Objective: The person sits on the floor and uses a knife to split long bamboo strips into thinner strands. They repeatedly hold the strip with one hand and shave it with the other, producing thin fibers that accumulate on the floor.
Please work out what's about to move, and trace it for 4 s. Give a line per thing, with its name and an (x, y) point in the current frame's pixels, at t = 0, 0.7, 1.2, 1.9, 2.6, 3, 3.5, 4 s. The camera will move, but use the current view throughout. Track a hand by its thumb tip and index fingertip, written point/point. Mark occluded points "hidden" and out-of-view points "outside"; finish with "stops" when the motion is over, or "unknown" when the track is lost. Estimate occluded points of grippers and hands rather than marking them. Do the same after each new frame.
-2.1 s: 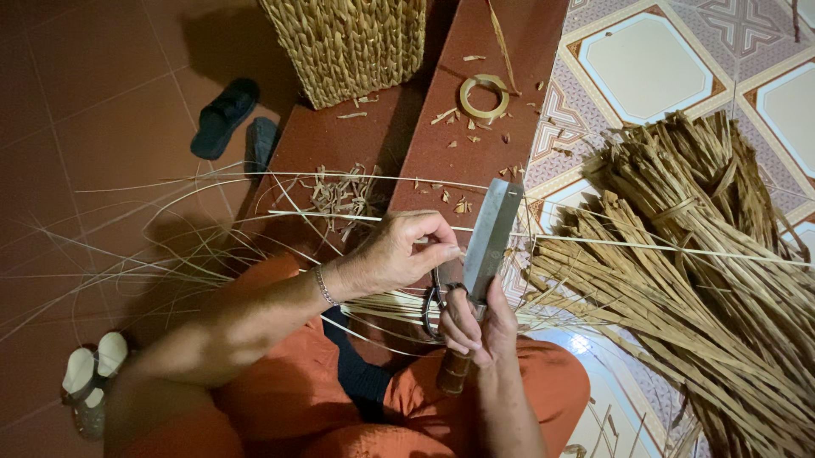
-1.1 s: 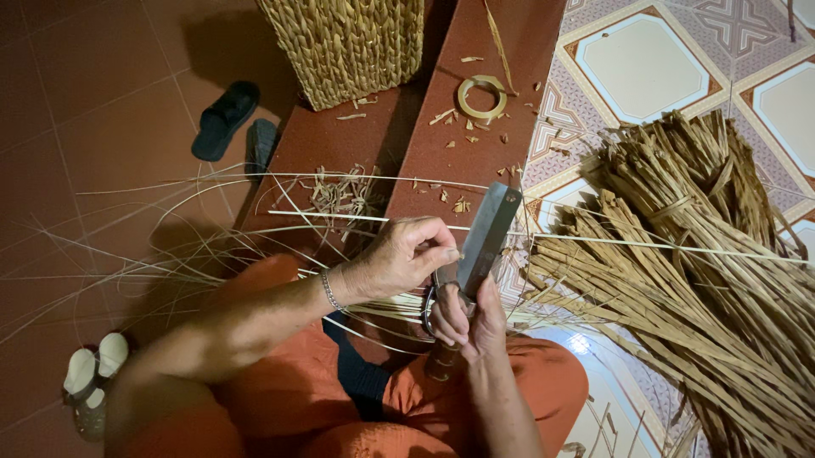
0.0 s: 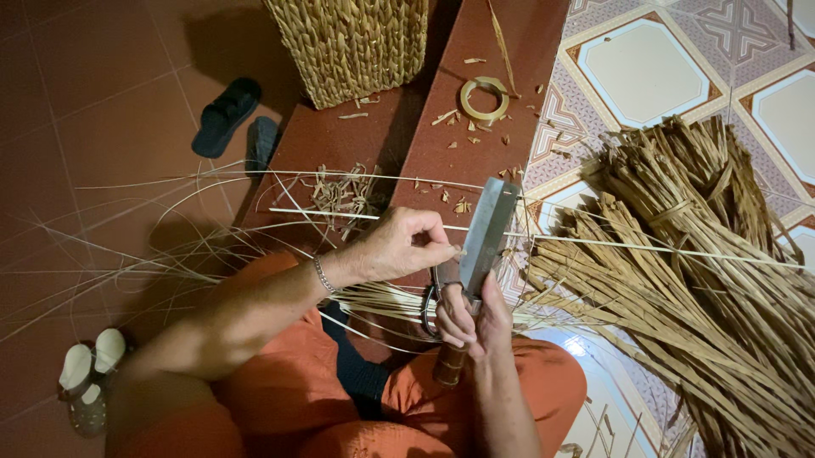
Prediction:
right hand: (497, 271)/(455, 280) (489, 271)/(453, 255) (501, 265)/(456, 252) (496, 263)/(453, 263) (492, 263)/(460, 248) (498, 257)/(454, 269) (496, 261)/(452, 265) (493, 264)/(455, 292)

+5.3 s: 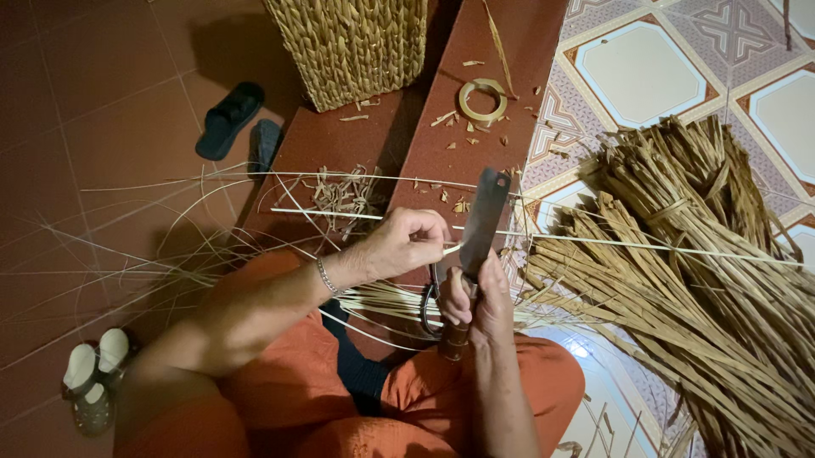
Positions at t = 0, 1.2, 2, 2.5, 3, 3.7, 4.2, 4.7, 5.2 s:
broad knife with wooden handle: (475, 252) (486, 255) (493, 367) (489, 442) (538, 373) (543, 260) (526, 231) (546, 227) (556, 273)
long thin bamboo strip: (439, 253) (435, 250) (431, 364) (322, 340) (433, 378) (446, 304) (448, 282) (443, 263) (441, 250)
left hand: (441, 250)/(431, 255) (421, 245)/(419, 258) (419, 342)/(433, 339) (381, 289)/(380, 281) (421, 358)/(412, 349) (432, 295)/(425, 285) (434, 280)/(427, 273) (428, 263)/(418, 259) (429, 249)/(421, 246)
right hand: (494, 258)/(467, 247) (506, 260)/(470, 236) (513, 379)/(465, 373) (509, 418)/(474, 403) (547, 383)/(495, 358) (556, 279)/(512, 258) (543, 240)/(506, 225) (565, 232)/(535, 216) (567, 287)/(520, 242)

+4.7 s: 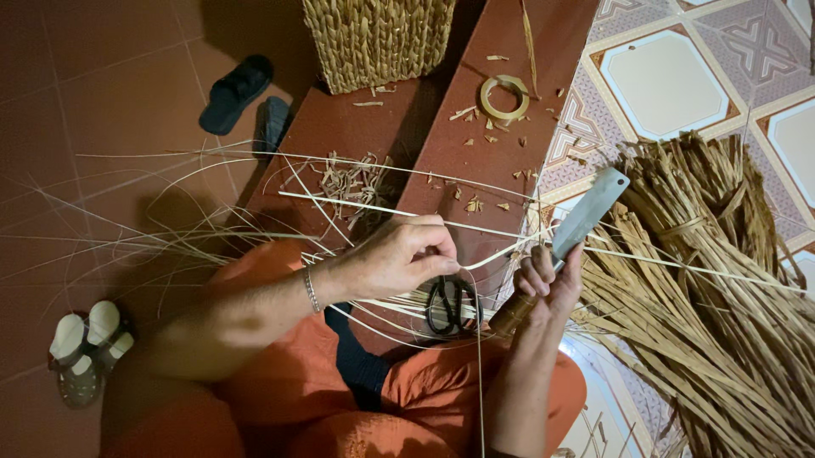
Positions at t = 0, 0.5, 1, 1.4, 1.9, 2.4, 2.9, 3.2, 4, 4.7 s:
broad knife with wooden handle: (567, 238) (582, 289) (486, 265) (510, 244) (509, 232) (511, 233) (520, 236) (518, 234) (528, 237) (472, 266)
long thin bamboo strip: (463, 267) (468, 256) (466, 263) (459, 244) (455, 232) (444, 225) (434, 221) (426, 219) (411, 204) (458, 249)
left hand: (455, 269)/(445, 263) (456, 253)/(447, 249) (452, 256)/(436, 245) (449, 239)/(445, 237) (447, 236)/(440, 234) (437, 226)/(424, 223) (423, 223)/(395, 221) (417, 221)/(392, 221) (407, 202)/(396, 209) (454, 251)/(442, 251)
right hand: (585, 245)/(557, 226) (591, 303)/(547, 254) (508, 283)/(476, 268) (533, 252)/(495, 244) (527, 236)/(498, 236) (528, 229)/(505, 229) (538, 229)/(514, 223) (536, 229)/(516, 228) (547, 225)/(523, 216) (495, 267)/(456, 257)

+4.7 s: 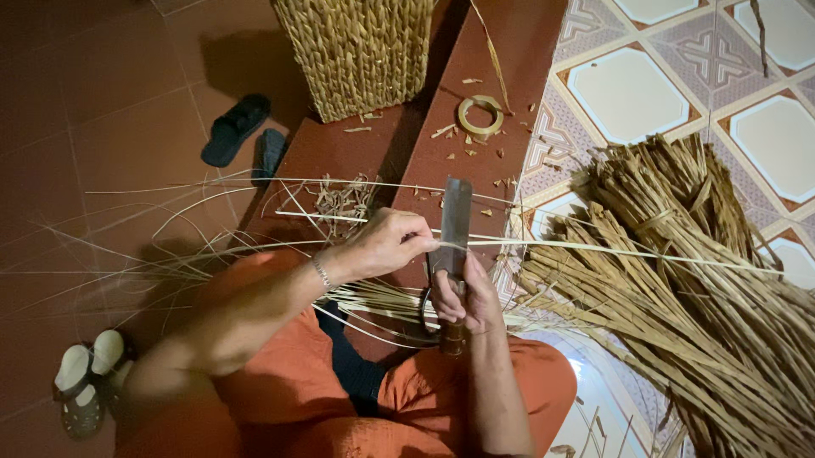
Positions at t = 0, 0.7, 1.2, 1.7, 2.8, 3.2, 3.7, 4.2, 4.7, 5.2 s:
broad knife with wooden handle: (453, 257) (484, 328) (519, 408) (549, 289) (518, 238) (473, 268) (449, 266) (478, 236) (477, 234) (478, 229)
long thin bamboo strip: (439, 242) (321, 333) (403, 339) (431, 300) (433, 256) (435, 255) (434, 261) (417, 232) (424, 228) (418, 224)
left hand: (435, 243)/(425, 245) (381, 339)/(365, 336) (383, 323)/(364, 319) (420, 300)/(391, 291) (423, 258)/(419, 254) (424, 252)/(411, 249) (422, 257)/(410, 254) (402, 229)/(398, 226) (412, 231)/(408, 227) (405, 229)/(402, 227)
right hand: (474, 256)/(439, 250) (481, 413)/(426, 394) (526, 394)/(475, 356) (564, 315)/(520, 284) (540, 228)/(512, 227) (492, 282)/(453, 247) (474, 268)/(438, 266) (497, 237)/(463, 231) (496, 225)/(470, 226) (493, 215)/(470, 219)

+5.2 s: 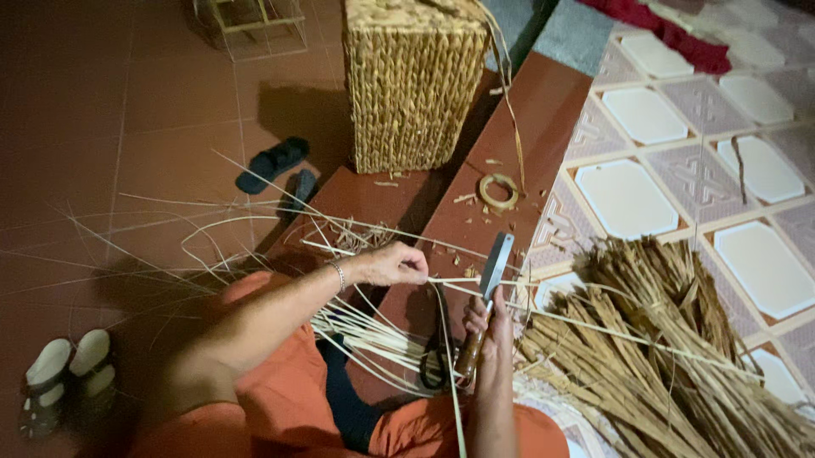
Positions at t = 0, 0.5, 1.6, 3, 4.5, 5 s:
broad knife with wooden handle: (488, 295) (495, 294) (461, 345) (537, 343) (468, 313) (485, 295)
long thin bamboo strip: (434, 280) (426, 272) (443, 332) (451, 340) (454, 309) (447, 287)
left hand: (423, 282)/(420, 280) (413, 270)/(411, 268) (433, 322)/(431, 322) (440, 317)/(432, 312) (439, 303)/(428, 298) (435, 287)/(432, 283)
right hand: (503, 285)/(482, 284) (512, 282)/(489, 275) (484, 359)/(446, 350) (550, 365)/(508, 344) (488, 327)/(456, 311) (502, 299)/(471, 287)

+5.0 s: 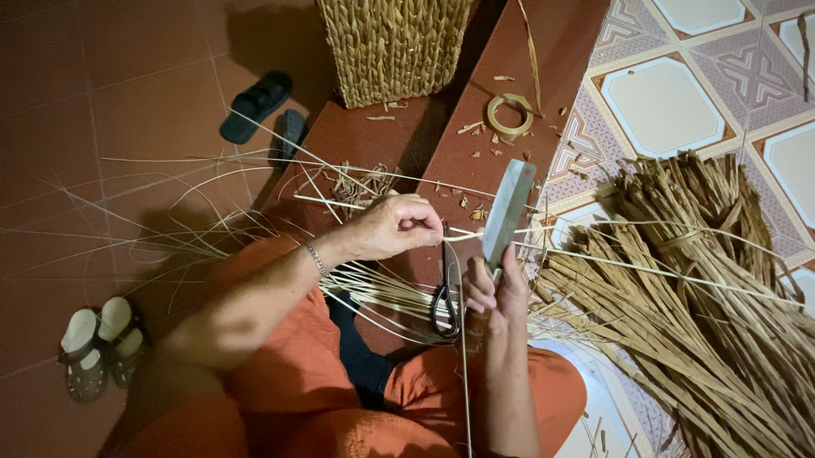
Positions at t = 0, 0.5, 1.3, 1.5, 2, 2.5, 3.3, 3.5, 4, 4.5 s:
broad knife with wooden handle: (497, 242) (495, 237) (495, 237) (509, 235) (475, 247) (465, 302) (505, 314) (515, 317) (543, 325) (512, 262)
long thin bamboo strip: (452, 238) (453, 228) (454, 220) (455, 217) (480, 228) (475, 301) (516, 428) (522, 433) (500, 328) (483, 256)
left hand: (438, 241)/(434, 236) (433, 235)/(429, 230) (419, 221)/(417, 220) (416, 214)/(414, 214) (441, 229)/(437, 229) (435, 296)/(428, 295) (422, 345)/(418, 333) (415, 353)/(414, 337) (424, 272)/(418, 271) (429, 271)/(420, 271)
right hand: (516, 245)/(480, 234) (513, 233)/(486, 227) (511, 219)/(487, 220) (526, 225)/(499, 218) (498, 244)/(467, 257) (489, 313)/(443, 303) outside/(415, 454) outside (553, 350)/(504, 327) (535, 266)/(496, 248)

